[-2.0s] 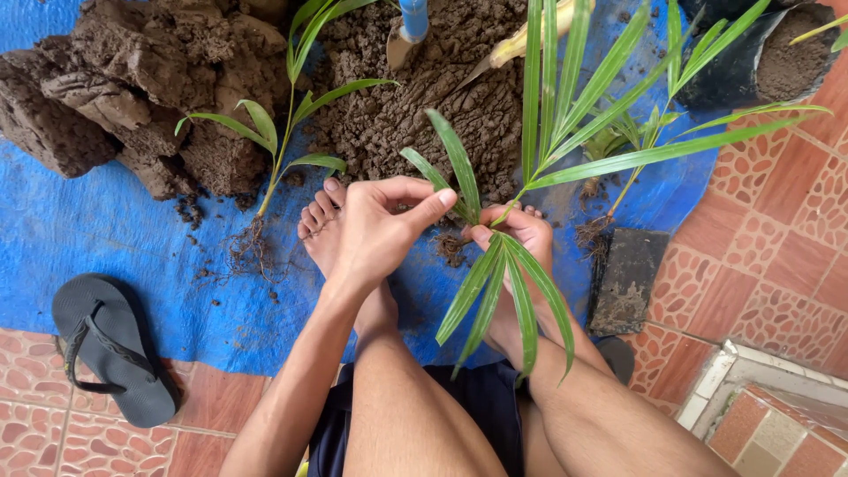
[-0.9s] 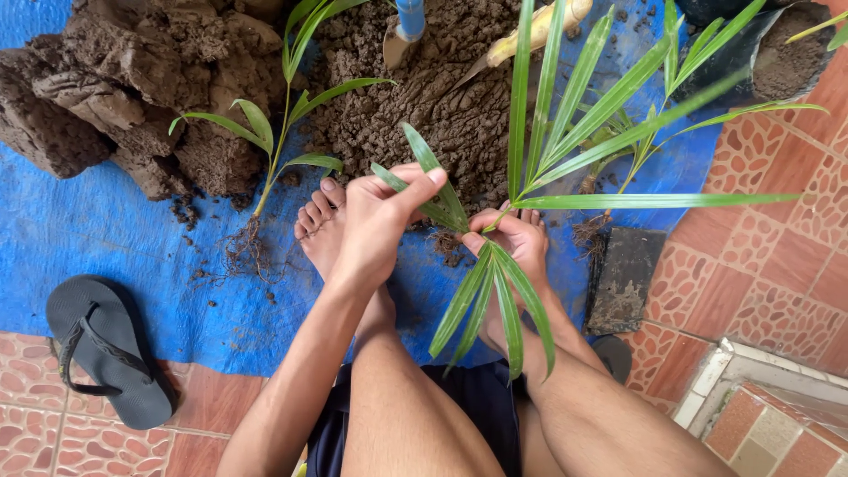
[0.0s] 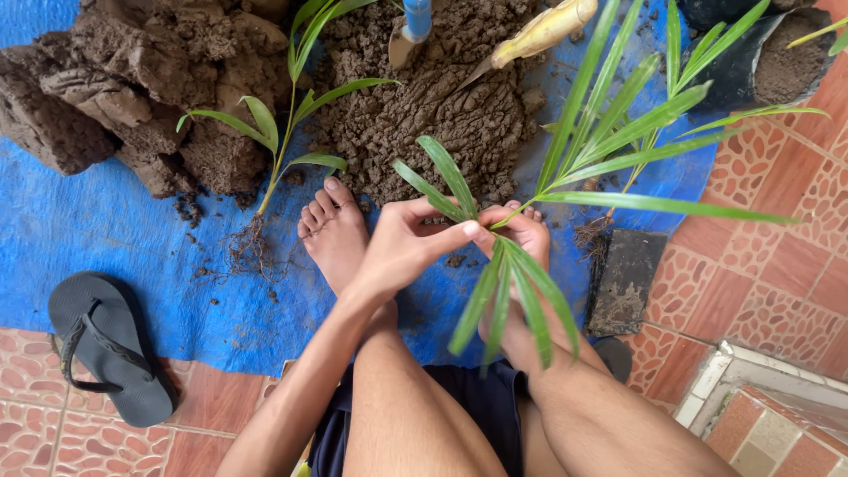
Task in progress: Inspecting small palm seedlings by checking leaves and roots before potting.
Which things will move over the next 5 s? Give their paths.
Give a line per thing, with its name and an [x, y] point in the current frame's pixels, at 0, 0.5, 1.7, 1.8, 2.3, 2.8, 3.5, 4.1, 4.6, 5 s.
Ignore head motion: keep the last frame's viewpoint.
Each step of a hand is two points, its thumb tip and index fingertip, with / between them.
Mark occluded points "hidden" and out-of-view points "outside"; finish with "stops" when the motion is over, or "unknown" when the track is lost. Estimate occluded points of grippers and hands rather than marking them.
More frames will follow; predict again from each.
palm seedling with fan-shaped leaves: [519, 209] [516, 212] [533, 188] [525, 179] [485, 172] [502, 185] [520, 165] [522, 177] stops
left hand: [471, 236]/[465, 208] [472, 208]/[470, 208] [420, 170]/[407, 142] [454, 207]/[451, 186] [424, 183]/[426, 177] [436, 185]/[435, 179] [429, 254]/[443, 238] [432, 244]/[446, 231] stops
right hand: [476, 227]/[481, 225] [461, 228]/[465, 230] [485, 217]/[485, 222] [492, 200]/[490, 205] [456, 241]/[458, 212] [450, 231]/[447, 221] [476, 217]/[477, 210] [487, 207]/[485, 200] [486, 209]/[487, 201] [492, 207]/[492, 198]

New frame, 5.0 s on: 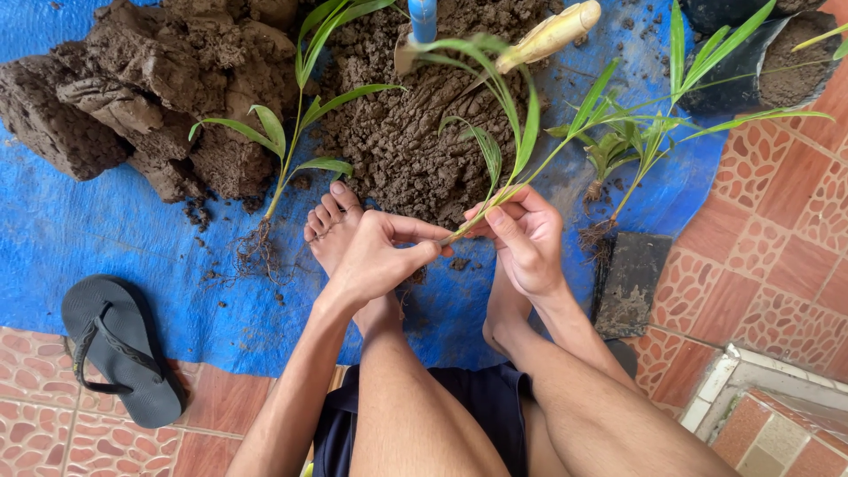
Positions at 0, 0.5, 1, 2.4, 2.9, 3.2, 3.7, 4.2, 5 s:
palm seedling with fan-shaped leaves: [522, 183] [522, 183] [525, 185] [511, 169] [507, 166] [508, 164] [511, 167] [510, 168] [502, 171]
left hand: [431, 253]/[449, 233] [425, 256]/[450, 235] [442, 248]/[449, 231] [467, 237]/[475, 246] [464, 233]/[476, 241] [465, 232]/[476, 238] [471, 235]/[477, 241] [469, 235]/[477, 241] [458, 229]/[471, 248]
right hand: [494, 211]/[494, 203] [495, 210]/[493, 203] [492, 212]/[493, 206] [477, 226]/[461, 225] [475, 228]/[461, 222] [473, 232]/[460, 221] [475, 233]/[460, 224] [482, 225]/[463, 223] [478, 226]/[464, 221]

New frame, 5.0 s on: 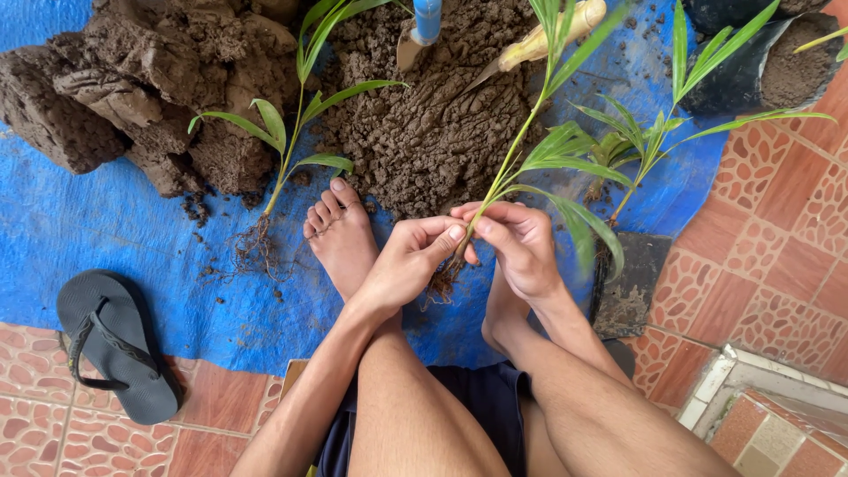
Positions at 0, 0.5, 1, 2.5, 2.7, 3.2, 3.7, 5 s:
palm seedling with fan-shaped leaves: [504, 170] [497, 167] [494, 168] [497, 172] [495, 171] [497, 168] [497, 169] [442, 195]
left hand: [459, 227]/[472, 247] [458, 224]/[478, 238] [459, 227]/[475, 247] [464, 227]/[483, 233] [463, 227]/[484, 231] [462, 229]/[482, 233] [461, 232]/[480, 235] [435, 183]/[433, 172]
right hand: [479, 224]/[465, 219] [481, 220]/[465, 217] [479, 218]/[464, 225] [490, 208]/[468, 219] [490, 207]/[470, 213] [493, 200]/[481, 208] [498, 197]/[496, 196] [470, 241]/[461, 233]

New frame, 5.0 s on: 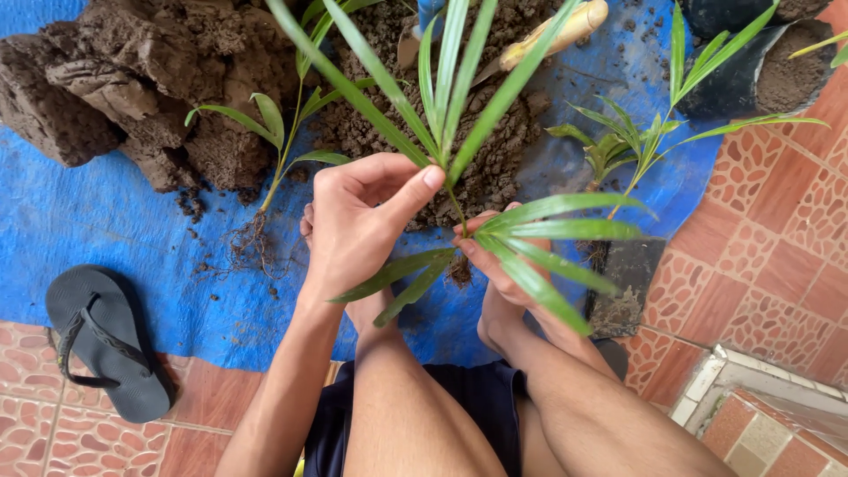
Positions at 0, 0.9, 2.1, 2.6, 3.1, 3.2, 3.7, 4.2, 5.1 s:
palm seedling with fan-shaped leaves: [452, 195] [466, 193] [411, 151] stops
slender palm seedling with long roots: [647, 156] [647, 156] [702, 211] [657, 206] [562, 228] [547, 231] [568, 217] [590, 215] [536, 229]
left hand: [436, 181]/[434, 170] [137, 63]/[137, 30] [475, 250]/[471, 206] [506, 240]/[488, 154] [521, 209]/[529, 195] [512, 194]/[518, 208] [456, 165]/[469, 172] [346, 133]/[379, 132] [512, 222]/[502, 223]
right hand: [469, 240]/[461, 232] [482, 250]/[490, 224] [714, 254]/[737, 171] [760, 228]/[746, 196] [641, 264]/[628, 245] [628, 268]/[609, 253] [671, 256]/[656, 248] [696, 243]/[683, 236] [619, 252]/[590, 247]

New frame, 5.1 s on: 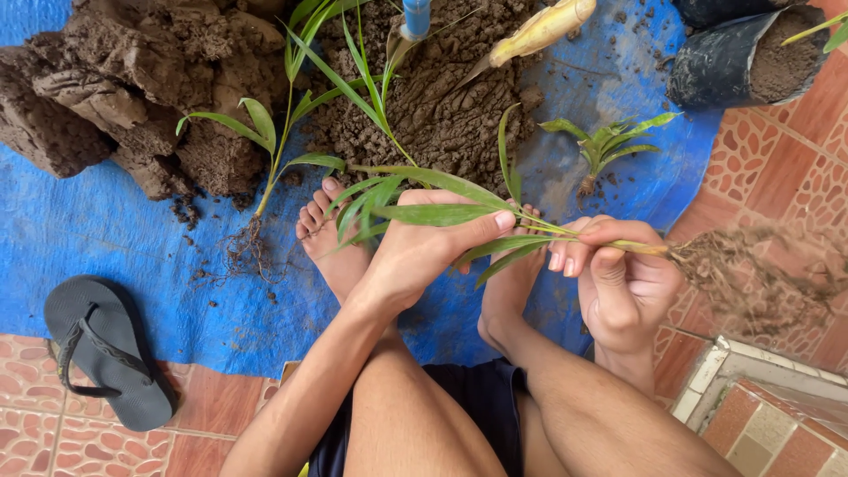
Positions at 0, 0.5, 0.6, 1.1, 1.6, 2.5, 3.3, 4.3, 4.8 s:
slender palm seedling with long roots: [530, 225] [526, 221] [526, 223] [521, 226] [516, 226] [519, 225] [525, 211] [502, 222] [494, 225]
left hand: [505, 219]/[496, 220] [502, 214]/[498, 217] [510, 217]/[506, 217] [509, 232]/[513, 219] [501, 227]/[514, 217] [496, 216]/[506, 212] [353, 140]/[366, 139] [482, 196]/[481, 182] [424, 152]/[430, 175]
right hand: [613, 246]/[584, 242] [561, 259]/[561, 237] [532, 247]/[542, 226] [528, 228]/[534, 230] [530, 229]/[530, 232] [533, 230]/[535, 229] [545, 222]/[551, 226] [519, 262]/[512, 250] [525, 266]/[514, 259]

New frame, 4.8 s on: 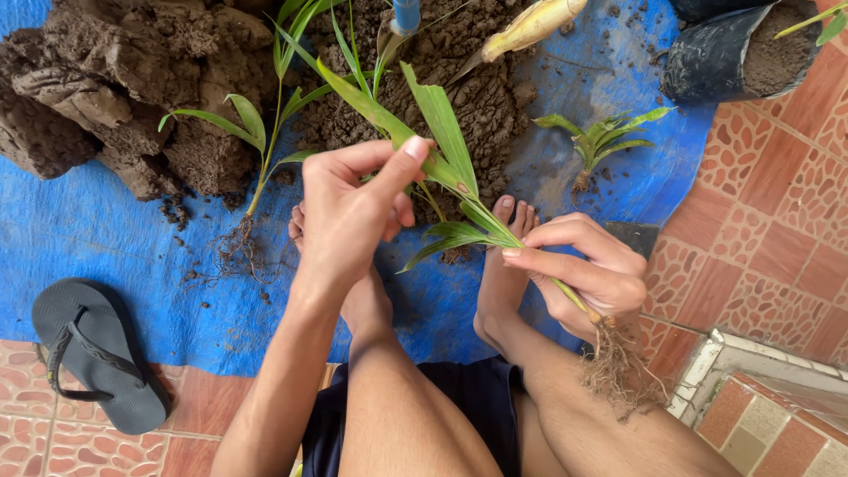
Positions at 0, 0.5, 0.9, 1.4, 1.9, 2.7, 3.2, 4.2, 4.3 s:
slender palm seedling with long roots: [490, 221] [492, 221] [517, 224] [556, 209] [587, 218] stops
left hand: [418, 147]/[425, 172] [315, 99]/[328, 96] [371, 143]/[365, 103] [480, 258]/[465, 182] [461, 229]/[445, 183] [408, 213]/[410, 195] [337, 182]/[333, 164] [498, 240]/[506, 220] [496, 233]/[505, 213]
right hand: [522, 262]/[511, 256] [499, 219]/[492, 202] [494, 208]/[485, 204] [562, 228]/[583, 213] [620, 225]/[625, 218] [650, 211]/[635, 218] [670, 209]/[652, 225] [646, 218]/[635, 225] [647, 218]/[639, 224]

